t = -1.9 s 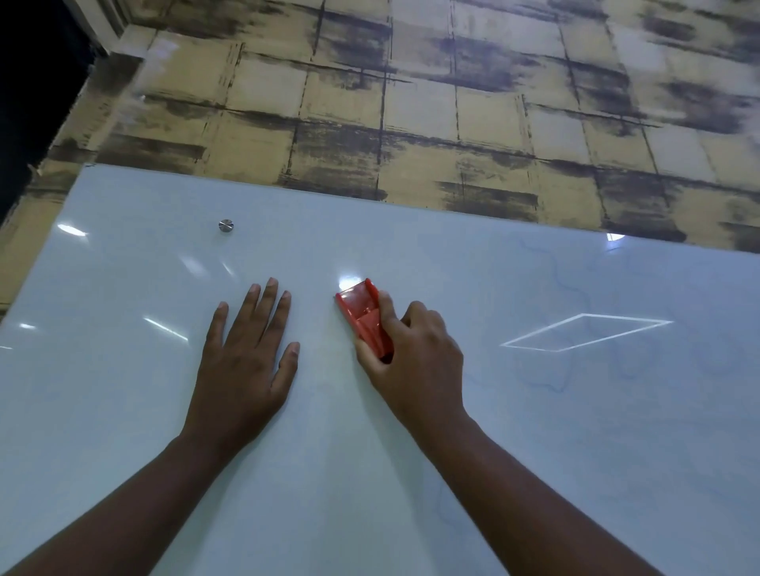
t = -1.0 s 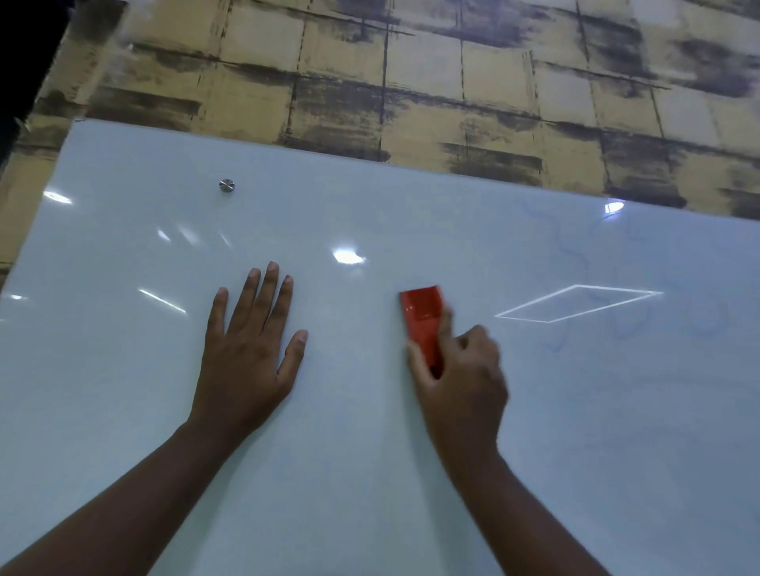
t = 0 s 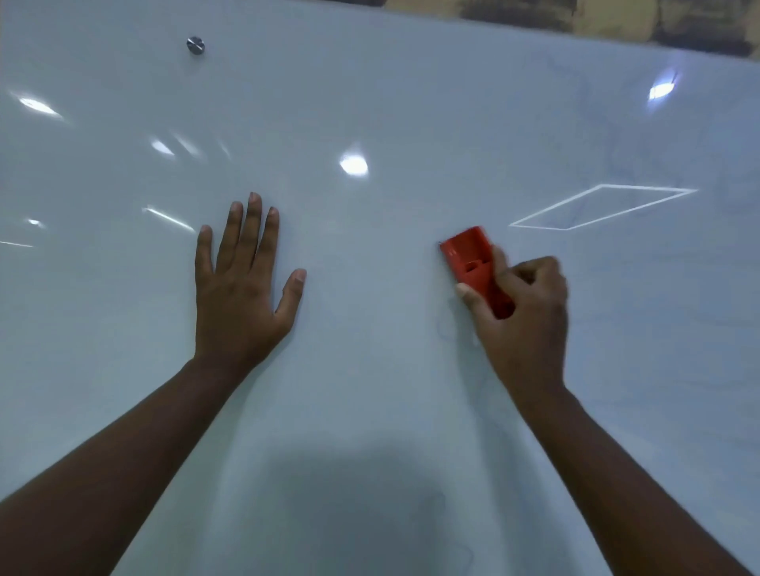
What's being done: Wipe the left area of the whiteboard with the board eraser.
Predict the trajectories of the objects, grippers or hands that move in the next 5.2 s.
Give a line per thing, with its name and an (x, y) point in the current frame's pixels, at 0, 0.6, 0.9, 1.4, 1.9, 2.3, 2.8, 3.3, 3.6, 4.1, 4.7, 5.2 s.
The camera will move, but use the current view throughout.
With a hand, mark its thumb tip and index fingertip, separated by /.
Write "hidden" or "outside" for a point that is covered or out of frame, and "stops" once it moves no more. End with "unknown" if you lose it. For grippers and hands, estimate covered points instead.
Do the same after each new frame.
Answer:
red board eraser: (480, 274) (457, 313) (502, 324) (421, 435) (527, 444) (387, 525) (525, 543) outside outside outside outside outside
left hand: (289, 268)/(260, 209) (296, 319)/(263, 262) (297, 340)/(265, 284) (295, 382)/(263, 328) (298, 426)/(267, 376) (304, 470)/(276, 420) (302, 486)/(275, 438) (296, 516)/(273, 466) (290, 554)/(268, 497) outside/(259, 557) outside/(315, 564) outside/(328, 555)
right hand: (456, 295)/(488, 253) (451, 331)/(474, 282) (482, 326)/(519, 286) (402, 449)/(440, 408) (515, 436)/(559, 424) (363, 552)/(403, 498) (504, 543)/(550, 527) outside outside outside outside outside

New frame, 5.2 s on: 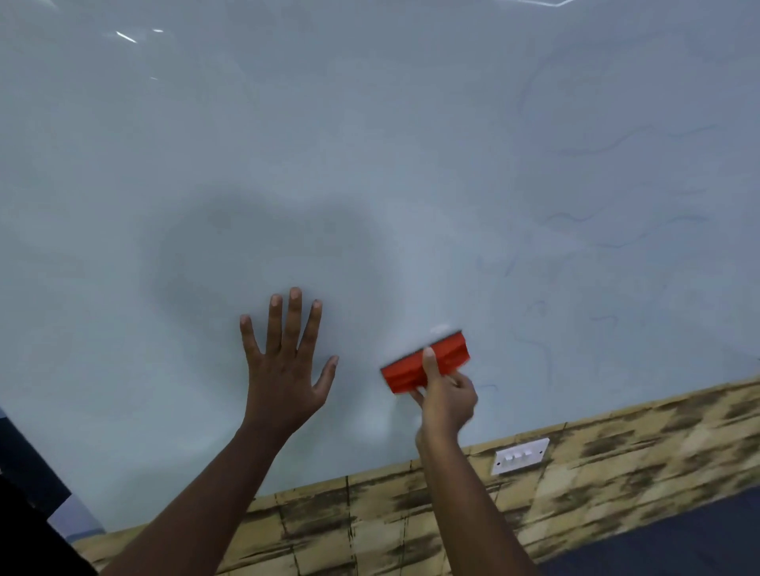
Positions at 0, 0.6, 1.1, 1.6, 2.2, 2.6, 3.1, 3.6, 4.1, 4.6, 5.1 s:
red board eraser: (425, 362) (439, 435) (461, 404) (383, 433) (468, 417) (472, 396) (541, 418) (553, 364) (569, 321) (497, 384) (601, 318)
left hand: (331, 352)/(306, 298) (332, 354)/(305, 309) (323, 372)/(298, 323) (275, 428)/(255, 380) (326, 438)/(318, 391) (395, 406)/(384, 364) (442, 389)/(428, 353) (460, 391)/(444, 354) (449, 358)/(440, 323) (446, 358)/(440, 323) (437, 356)/(429, 317)
right hand: (423, 347)/(432, 363) (443, 433)/(441, 448) (466, 396)/(465, 412) (374, 432)/(395, 437) (471, 400)/(478, 408) (481, 389)/(484, 396) (547, 407)/(543, 420) (534, 369)/(554, 360) (561, 332)/(583, 307) (494, 399)/(503, 365) (597, 317)/(625, 306)

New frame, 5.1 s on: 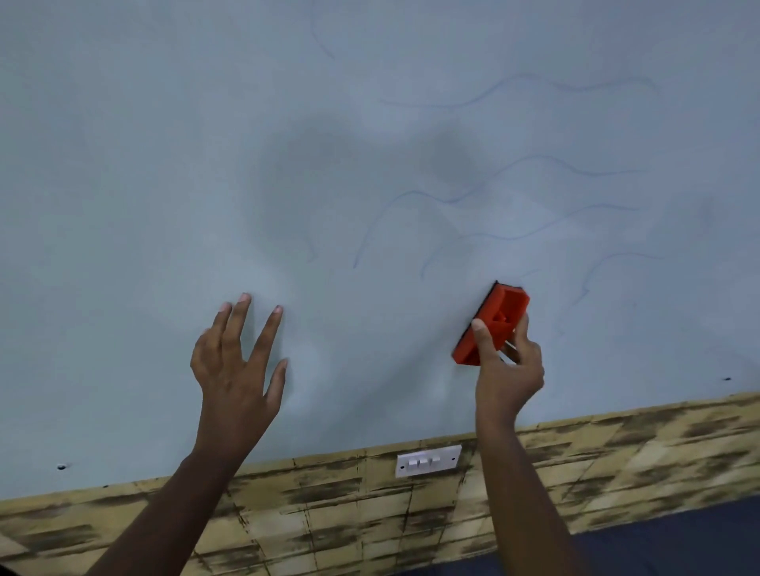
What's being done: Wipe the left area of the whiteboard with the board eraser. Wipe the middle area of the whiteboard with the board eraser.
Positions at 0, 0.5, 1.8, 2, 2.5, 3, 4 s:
red board eraser: (492, 324) (457, 398) (495, 236) (357, 251) (468, 189) (553, 177) (547, 104)
left hand: (277, 355)/(266, 310) (272, 348)/(262, 303) (247, 255)/(222, 206) (248, 256)/(220, 205) (235, 206)/(207, 149) (208, 60)/outside (204, 65)/outside
right hand: (482, 323)/(525, 312) (469, 376)/(482, 385) (494, 216)/(534, 214) (336, 263)/(384, 217) (459, 190)/(513, 155) (563, 150)/(570, 179) (534, 82)/(604, 53)

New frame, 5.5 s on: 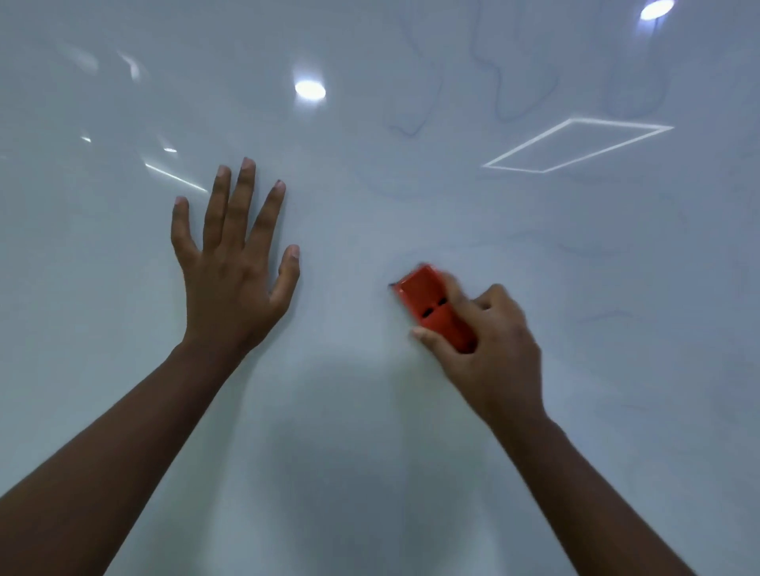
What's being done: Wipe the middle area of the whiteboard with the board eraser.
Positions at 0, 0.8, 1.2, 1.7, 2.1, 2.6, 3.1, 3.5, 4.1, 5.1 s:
red board eraser: (437, 311) (350, 326) (460, 259) (573, 228) (336, 192) (543, 167) (407, 135) (401, 68) (406, 25) (604, 5)
left hand: (283, 245)/(263, 183) (281, 251)/(262, 187) (277, 252)/(262, 191) (278, 251)/(262, 191) (236, 142)/(211, 68) (235, 140)/(214, 68) (239, 141)/(216, 70) (266, 95)/(246, 10) (249, 33)/outside (259, 29)/outside
right hand: (432, 328)/(461, 272) (331, 342)/(369, 283) (450, 254)/(495, 213) (569, 197)/(610, 191) (308, 202)/(349, 147) (531, 142)/(579, 111) (378, 125)/(414, 69) (372, 46)/outside outside outside

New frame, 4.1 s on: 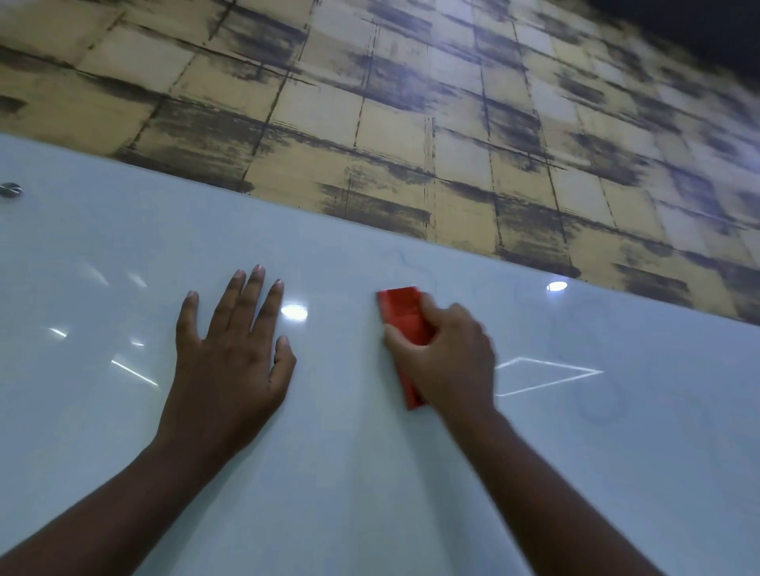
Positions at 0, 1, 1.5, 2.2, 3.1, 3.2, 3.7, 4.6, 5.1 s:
red board eraser: (410, 342) (556, 334) (367, 294) (626, 344) (598, 395) (653, 418) (567, 488) (736, 555) outside
left hand: (273, 338)/(263, 284) (283, 338)/(273, 282) (356, 338)/(320, 300) (447, 371)/(425, 317) (445, 394)/(428, 334) (442, 403)/(426, 341) (451, 456)/(424, 386) (469, 555)/(436, 481) outside/(435, 553)
right hand: (390, 322)/(419, 299) (550, 308)/(577, 311) (351, 282)/(387, 245) (622, 321)/(644, 312) (596, 378)/(615, 350) (641, 394)/(662, 379) (551, 508)/(555, 443) (723, 536)/(722, 497) outside/(661, 561)

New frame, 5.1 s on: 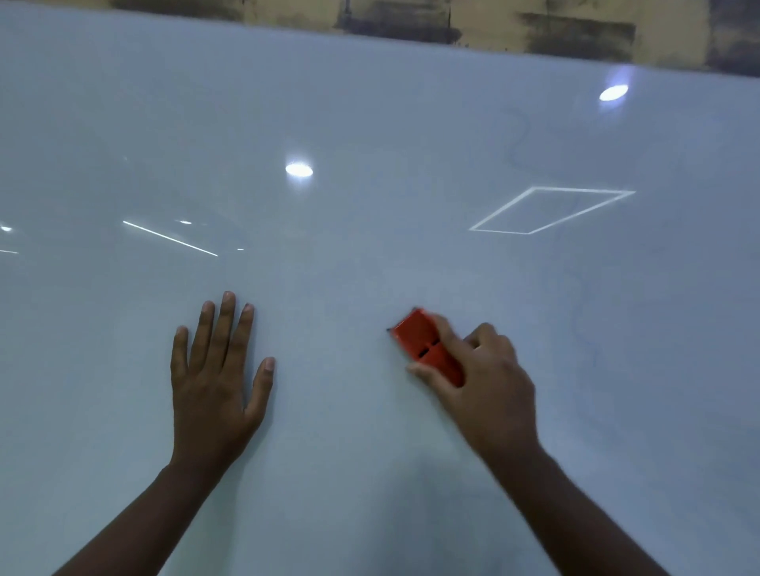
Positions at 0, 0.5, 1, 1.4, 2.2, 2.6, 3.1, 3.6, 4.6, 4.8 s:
red board eraser: (430, 352) (472, 423) (372, 501) (524, 504) outside outside outside outside outside outside
left hand: (261, 360)/(237, 309) (263, 381)/(238, 331) (264, 420)/(240, 366) (268, 464)/(243, 406) (280, 537)/(252, 477) outside/(259, 522) outside/(265, 575) outside outside outside
right hand: (424, 359)/(448, 311) (449, 421)/(492, 389) (362, 513)/(391, 457) (514, 498)/(561, 479) outside/(441, 550) outside outside outside outside outside

